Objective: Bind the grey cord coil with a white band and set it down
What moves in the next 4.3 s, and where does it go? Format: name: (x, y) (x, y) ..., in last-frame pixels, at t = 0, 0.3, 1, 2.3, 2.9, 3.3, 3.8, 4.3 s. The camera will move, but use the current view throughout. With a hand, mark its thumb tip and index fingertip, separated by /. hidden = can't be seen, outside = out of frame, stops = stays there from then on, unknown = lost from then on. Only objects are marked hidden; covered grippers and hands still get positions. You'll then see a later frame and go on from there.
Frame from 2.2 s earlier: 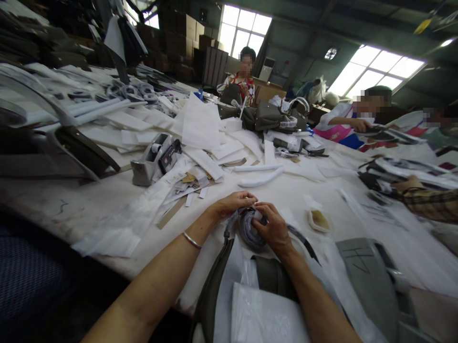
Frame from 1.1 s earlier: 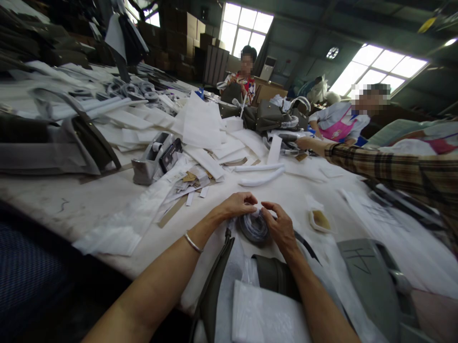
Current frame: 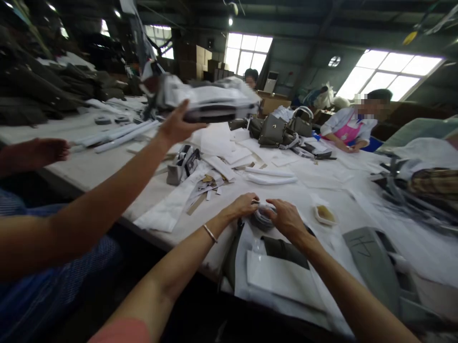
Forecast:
pale grey paper strip: hidden hidden hidden hidden hidden hidden (214, 186) (239, 206)
brown cardboard strip: hidden hidden hidden hidden hidden hidden (213, 184) (235, 205)
left hand: (256, 207)/(259, 202) (235, 216)/(240, 213) (228, 219)/(234, 217) (212, 190)/(213, 187) (211, 184)/(212, 184) (210, 188)/(211, 187) (214, 186)/(214, 187) (234, 205)/(232, 210)
right hand: (265, 211)/(263, 204) (240, 228)/(235, 224) (234, 225)/(241, 230) (234, 223)/(241, 231) (235, 223)/(240, 231) (235, 223)/(240, 230) (236, 221)/(241, 229) (247, 206)/(243, 205)

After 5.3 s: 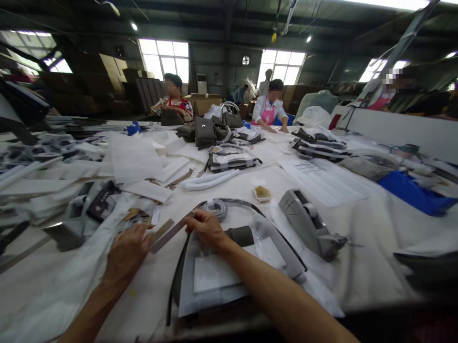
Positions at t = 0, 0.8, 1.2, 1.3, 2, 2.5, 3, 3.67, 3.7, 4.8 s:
pale grey paper strip: (169, 235) (169, 243) (181, 227) (181, 229) (173, 233) (173, 239) (171, 234) (177, 225) (178, 224) hidden
left hand: (151, 232)/(151, 229) (173, 232)/(181, 243) (181, 233)/(184, 235) (182, 233)/(184, 234) (170, 222)/(176, 227) (172, 224)/(178, 230) (170, 235)/(166, 244) (111, 234)/(108, 235) (114, 236)/(112, 235) (189, 232)/(190, 236)
right hand: (182, 220)/(184, 226) (183, 222)/(185, 227) (178, 229)/(182, 224) (178, 229)/(183, 224) (171, 245)/(174, 239) (170, 249)/(171, 244) (176, 242)/(174, 229) (187, 219)/(196, 220) (187, 218)/(197, 219) unknown

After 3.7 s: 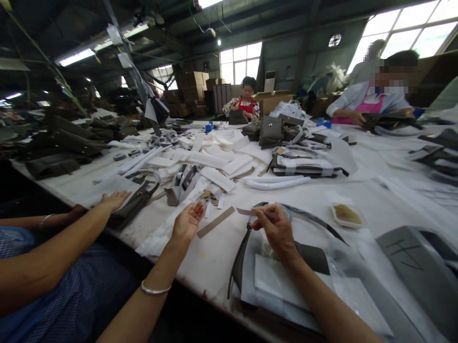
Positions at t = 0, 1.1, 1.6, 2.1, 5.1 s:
left hand: (198, 204)/(198, 203) (250, 223)/(250, 228) (247, 226)/(244, 234) (229, 217)/(230, 221) (196, 180)/(199, 180)

